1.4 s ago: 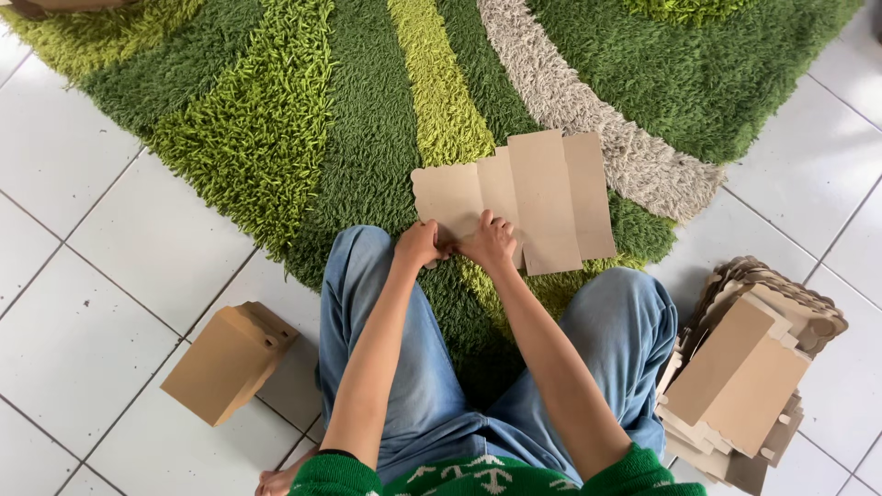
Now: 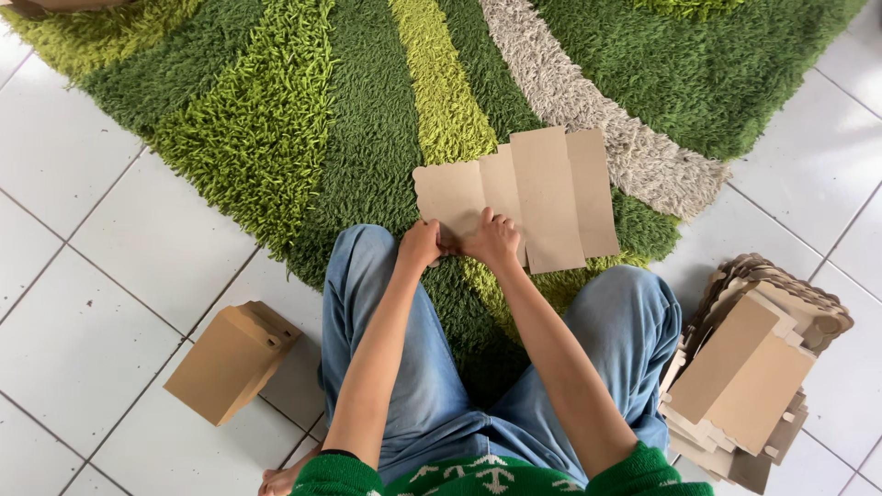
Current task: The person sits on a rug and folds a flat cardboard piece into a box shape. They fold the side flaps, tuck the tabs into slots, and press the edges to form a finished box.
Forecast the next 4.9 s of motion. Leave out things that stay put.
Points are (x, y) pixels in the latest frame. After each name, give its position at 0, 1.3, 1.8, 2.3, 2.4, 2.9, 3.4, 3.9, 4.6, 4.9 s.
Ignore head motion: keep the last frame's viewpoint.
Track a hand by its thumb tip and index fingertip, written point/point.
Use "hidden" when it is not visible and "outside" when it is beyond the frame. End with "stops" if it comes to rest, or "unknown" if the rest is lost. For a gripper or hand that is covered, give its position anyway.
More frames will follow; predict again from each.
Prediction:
left hand: (436, 247)/(436, 243) (432, 244)/(438, 244) (442, 241)/(440, 241) (432, 220)/(422, 206) (432, 221)/(426, 208) (437, 226)/(431, 203) (437, 231)/(429, 213) (428, 247)/(431, 238) (424, 236)/(428, 240) (427, 235)/(429, 239)
right hand: (458, 240)/(487, 224) (466, 241)/(488, 224) (481, 243)/(486, 232) (461, 252)/(465, 249) (454, 251)/(461, 252) (453, 268)/(461, 254) (458, 258)/(457, 255) (451, 245)/(456, 243) stops

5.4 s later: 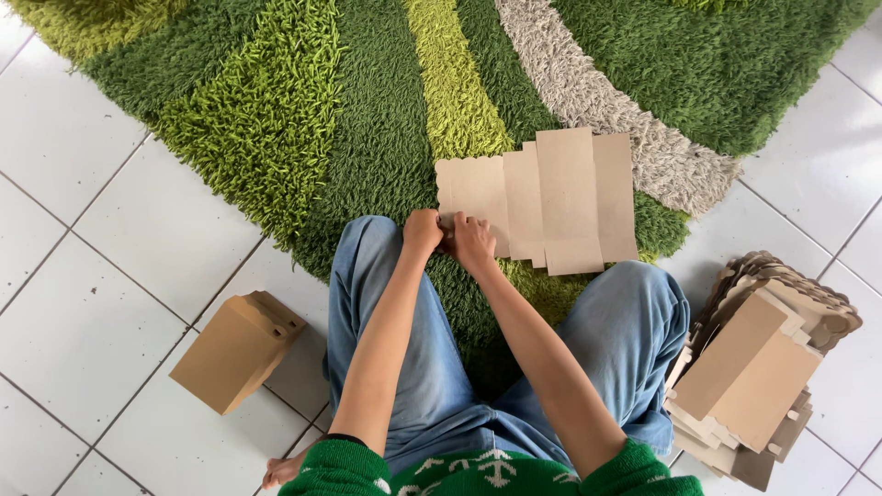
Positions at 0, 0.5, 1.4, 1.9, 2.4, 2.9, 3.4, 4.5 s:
flat brown die-cut cardboard box blank: (540, 203) (540, 203) (539, 201) (541, 201) (541, 201) (548, 199) (504, 159) (502, 163)
left hand: (432, 228)/(433, 230) (432, 226)/(434, 230) (433, 223)/(436, 231) (434, 223)/(436, 229) (448, 216)/(433, 207) (466, 204)/(449, 226) (490, 252)/(492, 252) (465, 264)/(487, 245)
right hand: (452, 241)/(458, 228) (458, 237)/(461, 230) (459, 241)/(460, 231) (457, 235)/(460, 229) (462, 243)/(458, 226) (465, 271)/(470, 262) (506, 281)/(502, 260) (509, 269)/(504, 252)

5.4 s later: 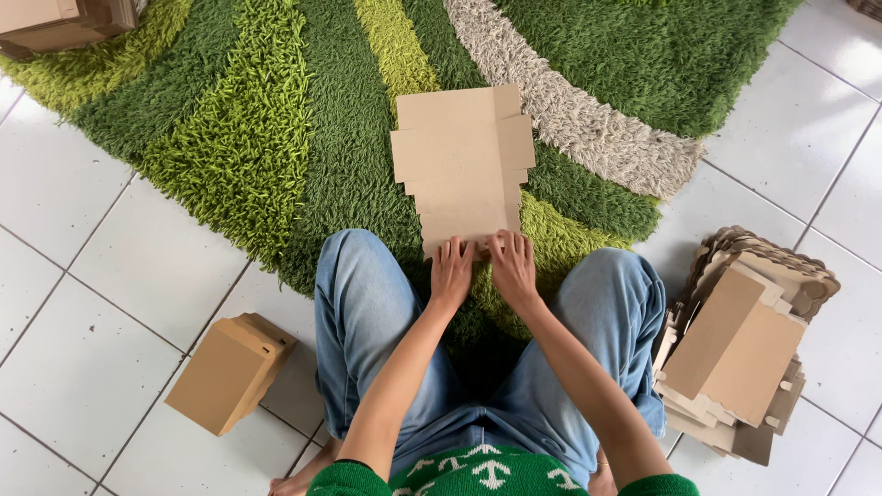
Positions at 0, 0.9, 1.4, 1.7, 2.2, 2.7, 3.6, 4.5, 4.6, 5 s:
left hand: (463, 255)/(469, 248) (474, 258)/(473, 220) (476, 258)/(422, 216) (466, 255)/(418, 214) (447, 260)/(418, 209) (423, 258)/(421, 206) (448, 257)/(430, 211) (451, 257)/(432, 211) (464, 257)/(434, 208) (472, 253)/(433, 208)
right hand: (506, 257)/(492, 242) (477, 256)/(483, 219) (474, 252)/(524, 208) (477, 252)/(522, 206) (493, 249)/(517, 205) (514, 246)/(516, 209) (454, 262)/(485, 210) (506, 250)/(550, 198) stops

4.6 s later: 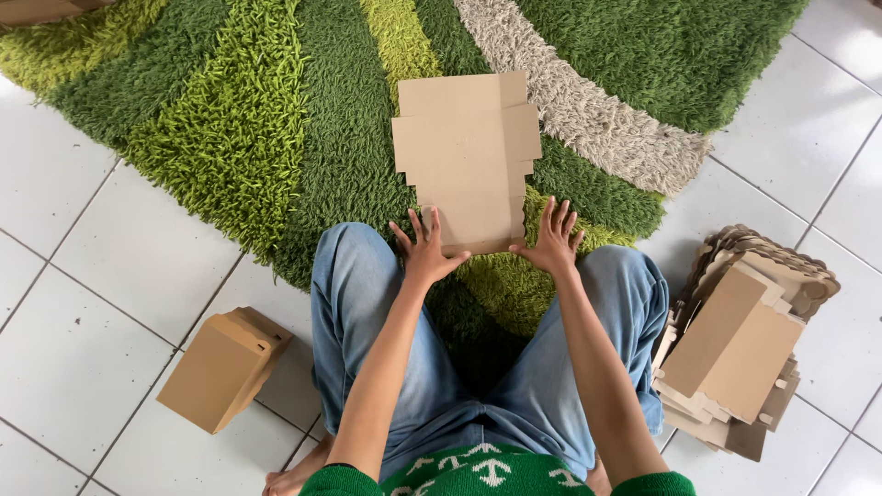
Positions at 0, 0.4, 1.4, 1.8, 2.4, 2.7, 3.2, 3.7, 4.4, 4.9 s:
flat brown die-cut cardboard box blank: (466, 160) (470, 157) (470, 158) (471, 159) (470, 158) (467, 157) (402, 173) (412, 184) stops
left hand: (464, 255)/(434, 204) (472, 250)/(433, 203) (427, 251)/(413, 194) (416, 236)/(414, 195) (430, 215)/(418, 205) (439, 212)/(437, 215) (474, 234)/(457, 227) (482, 245)/(496, 236) (481, 259)/(487, 235) (468, 256)/(480, 246)
right hand: (507, 246)/(553, 195) (505, 245)/(551, 195) (506, 244)/(550, 195) (505, 244)/(549, 196) (559, 216)/(555, 210) (535, 222)/(531, 233) (492, 226)/(490, 223) (506, 245)/(495, 246) (496, 264)/(499, 245) (501, 251)/(500, 250)

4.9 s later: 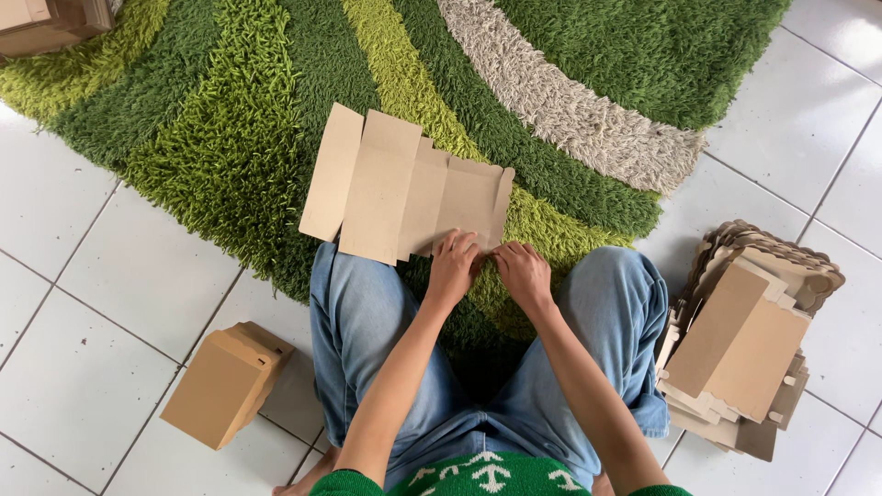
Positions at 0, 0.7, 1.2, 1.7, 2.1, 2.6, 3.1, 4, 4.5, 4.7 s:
left hand: (464, 262)/(475, 252) (481, 245)/(473, 243) stops
right hand: (497, 256)/(496, 255) (498, 248)/(507, 241) (504, 246)/(508, 238) (508, 237)/(508, 233) (511, 249)/(509, 239) stops

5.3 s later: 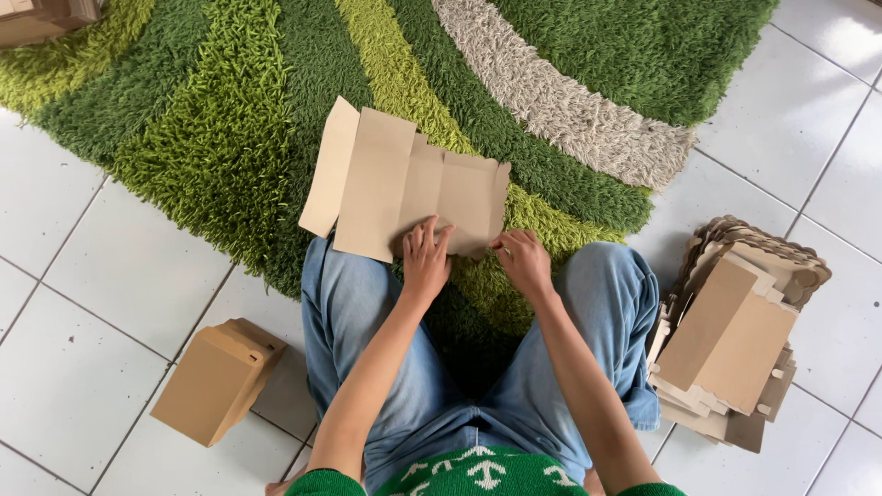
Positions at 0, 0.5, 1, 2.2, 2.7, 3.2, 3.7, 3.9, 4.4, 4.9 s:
flat brown die-cut cardboard box blank: (405, 190) (415, 199) (426, 211) stops
left hand: (443, 259)/(449, 233) (456, 254)/(455, 253) (460, 259)/(456, 262) (455, 250)/(454, 240) (455, 255)/(444, 222) (450, 254)/(443, 226) (464, 263)/(441, 230) (464, 257)/(441, 228) (455, 258)/(441, 228) (446, 253)/(439, 229)
right hand: (500, 246)/(496, 247) (505, 253)/(508, 258) (494, 282)/(495, 269) (467, 259)/(490, 236) (466, 259)/(494, 214) (478, 262)/(492, 211) (492, 265)/(491, 215) (488, 266)/(491, 216) (477, 264)/(492, 215) (491, 269)/(489, 219)

